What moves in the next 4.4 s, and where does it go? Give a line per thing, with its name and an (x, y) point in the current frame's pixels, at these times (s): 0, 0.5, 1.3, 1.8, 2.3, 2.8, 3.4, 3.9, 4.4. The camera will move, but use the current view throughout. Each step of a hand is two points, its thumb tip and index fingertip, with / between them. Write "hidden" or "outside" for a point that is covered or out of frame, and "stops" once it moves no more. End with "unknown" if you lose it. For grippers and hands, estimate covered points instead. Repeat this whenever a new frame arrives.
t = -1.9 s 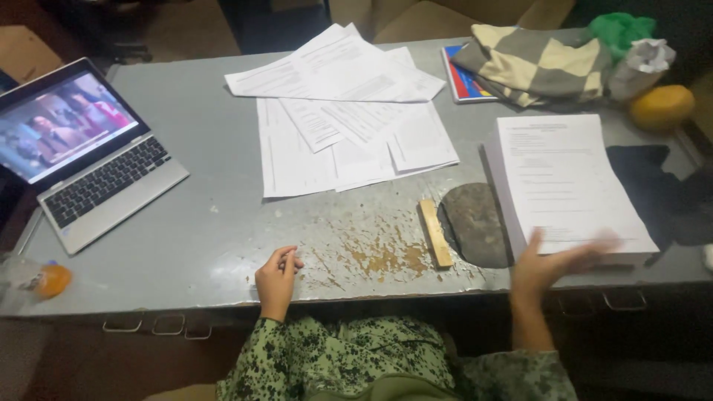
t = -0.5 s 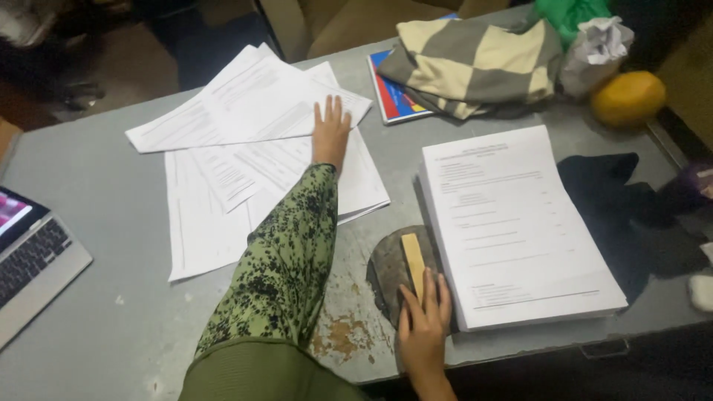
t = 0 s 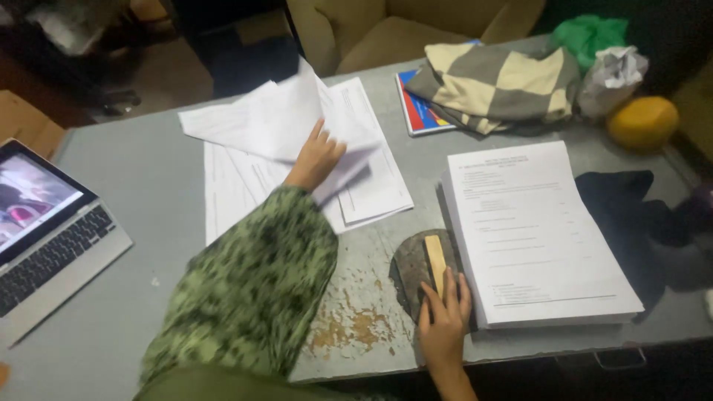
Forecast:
set of large printed sheets: (273, 125) (246, 315) (218, 327) (159, 354) outside outside (247, 392) (240, 331) (201, 329)
printed sheets with curled fold: hidden hidden hidden hidden hidden (214, 333) (344, 281) (332, 261) (319, 256)
left hand: (330, 150)/(335, 154) outside/(225, 382) outside/(188, 395) outside outside outside/(98, 383) (172, 400)/(170, 379) (150, 298)/(143, 293) (162, 362)/(138, 336)
right hand: (429, 300)/(422, 285) (423, 300)/(419, 284) (318, 361)/(313, 342) (299, 330)/(290, 329) (272, 356)/(275, 352) (320, 244)/(330, 230) (404, 232)/(411, 224) (409, 260)/(418, 247) (398, 266)/(401, 256)

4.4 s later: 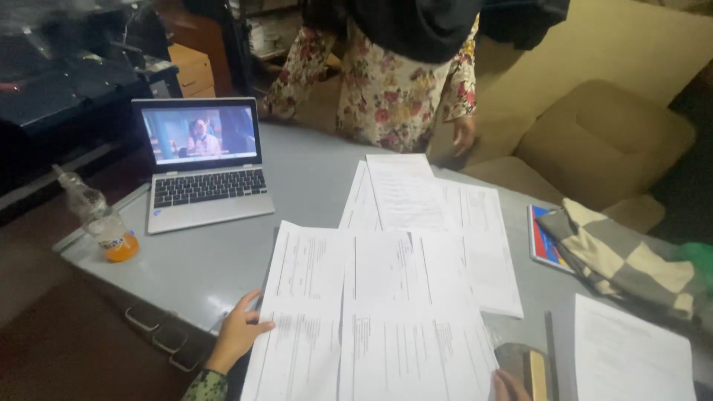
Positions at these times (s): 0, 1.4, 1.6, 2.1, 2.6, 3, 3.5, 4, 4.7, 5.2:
set of large printed sheets: (306, 317) (314, 276) (313, 278) (301, 286) (316, 327) (282, 331) (285, 309) (273, 298) (275, 295) (265, 297)
printed sheets with curled fold: (414, 317) (408, 308) (412, 312) (400, 302) (417, 314) (401, 318) (413, 306) (434, 244) (426, 238) (424, 225)
left hand: (272, 325)/(261, 291) (355, 298)/(338, 291) (354, 303)/(346, 312) (340, 297)/(340, 290) (243, 323)/(246, 314) (204, 344)/(209, 339) (208, 330)/(212, 317) (202, 321)/(206, 316) (200, 319)/(204, 312) (192, 314)/(202, 307)
right hand: (492, 370)/(495, 364) (412, 393)/(441, 366) (413, 393)/(441, 363) (423, 389)/(445, 366) (426, 388)/(440, 370) (424, 379)/(450, 356) (453, 356)/(459, 344) (507, 300)/(518, 293) (406, 295)/(416, 279) (412, 275)/(418, 263)

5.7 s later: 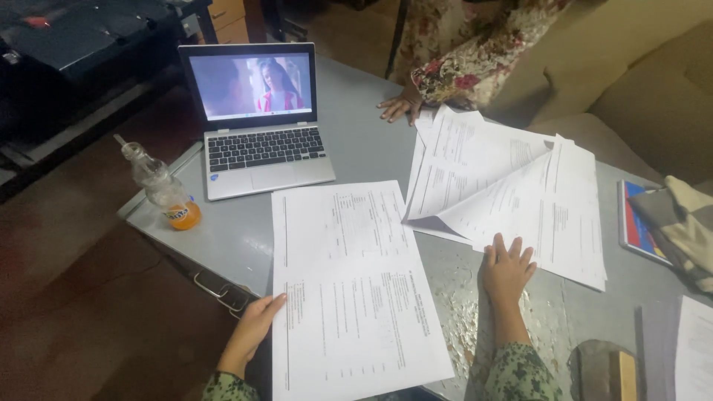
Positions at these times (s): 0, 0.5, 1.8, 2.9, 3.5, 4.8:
set of large printed sheets: (351, 281) (333, 286) (379, 307) (445, 327) (450, 328) (458, 315)
printed sheets with curled fold: (501, 192) (528, 253) stops
left hand: (285, 297)/(290, 297) (263, 299)/(269, 302) (322, 325)/(320, 337) (394, 394)/outside (399, 397)/outside (413, 384)/(419, 393)
right hand: (492, 248)/(497, 236) (481, 256)/(483, 256) (503, 283)/(513, 268) outside/(479, 394) outside/(495, 397) (448, 398)/(439, 389)

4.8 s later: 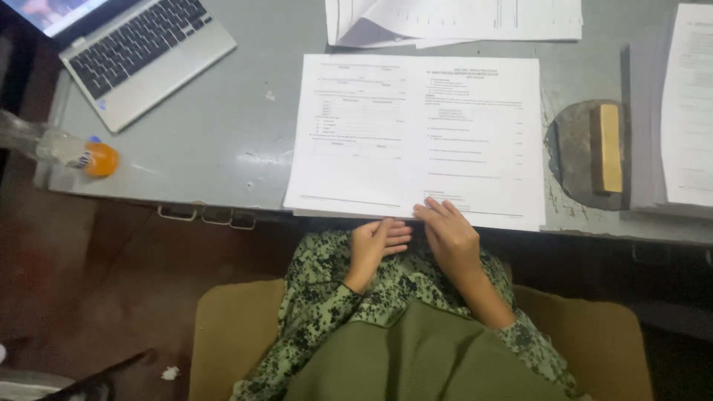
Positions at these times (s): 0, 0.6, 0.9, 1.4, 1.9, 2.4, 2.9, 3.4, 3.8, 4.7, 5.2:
set of large printed sheets: (419, 139) (423, 132) (424, 138) (420, 141) (418, 138) (420, 131) (460, 67) (467, 79) (436, 115) (437, 131) (438, 130)
left hand: (394, 219)/(404, 224) (395, 226)/(398, 213) (396, 231)/(400, 224) (403, 238)/(408, 228) (408, 243)/(411, 223) (420, 238)/(409, 227) (447, 113)/(455, 111) (442, 110)/(435, 109) (423, 174)/(417, 155) (432, 247)/(425, 214) (435, 248)/(432, 216)
right hand: (425, 219)/(413, 214) (417, 214)/(416, 204) (420, 224)/(420, 212) (429, 215)/(422, 209) (426, 220)/(417, 216) (458, 170)/(445, 168) (493, 2)/(481, 14) (492, 90)/(476, 87) (451, 176)/(438, 169) (446, 203)/(438, 198) (447, 208)/(443, 204)

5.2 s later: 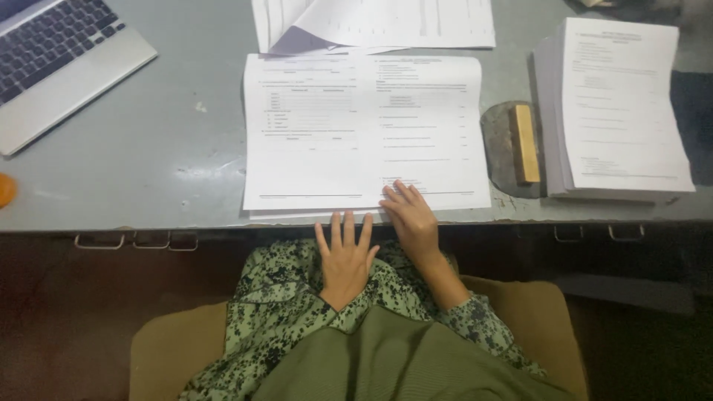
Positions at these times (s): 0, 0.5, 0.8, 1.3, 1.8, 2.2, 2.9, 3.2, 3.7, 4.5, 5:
set of large printed sheets: (365, 131) (366, 133) (365, 131) (366, 131) (365, 129) (367, 146) (365, 155) (311, 180) (377, 120) (361, 155) (363, 143)
left hand: (377, 247)/(369, 216) (375, 247)/(369, 215) (375, 245)/(369, 215) (372, 245)/(369, 216) (367, 243)/(363, 227) (357, 235)/(364, 232) (353, 226)/(353, 232) (286, 223)/(278, 224) (383, 136)/(395, 120) (281, 151)/(274, 157) (287, 145)/(280, 141)
right hand: (382, 206)/(377, 204) (384, 209)/(380, 206) (384, 210)/(380, 206) (385, 210)/(380, 207) (378, 224)/(379, 210) (377, 226)/(374, 225) (366, 240)/(366, 238) (396, 234)/(386, 217) (530, 219)/(526, 194) (382, 231)/(372, 201) (335, 193)/(330, 154)

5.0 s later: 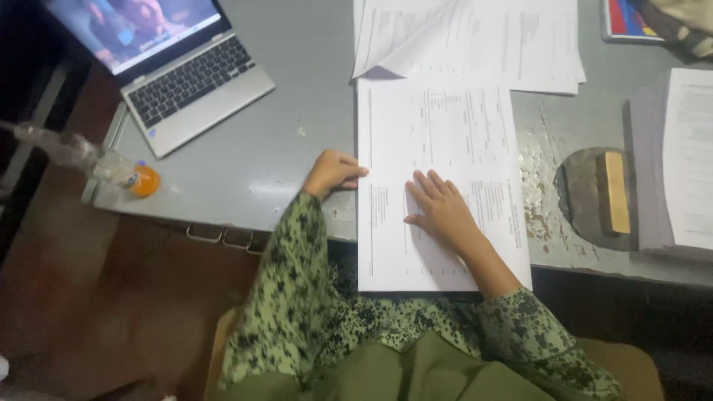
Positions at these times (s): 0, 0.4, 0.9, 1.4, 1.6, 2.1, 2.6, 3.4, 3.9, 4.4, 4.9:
set of large printed sheets: (439, 178) (439, 180) (439, 181) (439, 184) (438, 185) (433, 184) (430, 184) (430, 159) (420, 148) stops
left hand: (369, 172)/(363, 168) (370, 173)/(359, 167) (369, 174)/(358, 168) (368, 176)/(358, 168) (368, 177)/(357, 169) (366, 174)/(355, 165) (367, 174)/(354, 165) (362, 148)/(350, 139) (352, 136)/(342, 129) stops
right hand: (406, 221)/(406, 184) (405, 221)/(407, 185) (404, 222)/(407, 186) (404, 221)/(405, 185) (404, 223)/(404, 186) (428, 200)/(451, 173) (481, 195)/(501, 175) (475, 179)/(494, 161) (463, 170)/(484, 152) (458, 173)/(459, 151) (438, 178)/(440, 148)

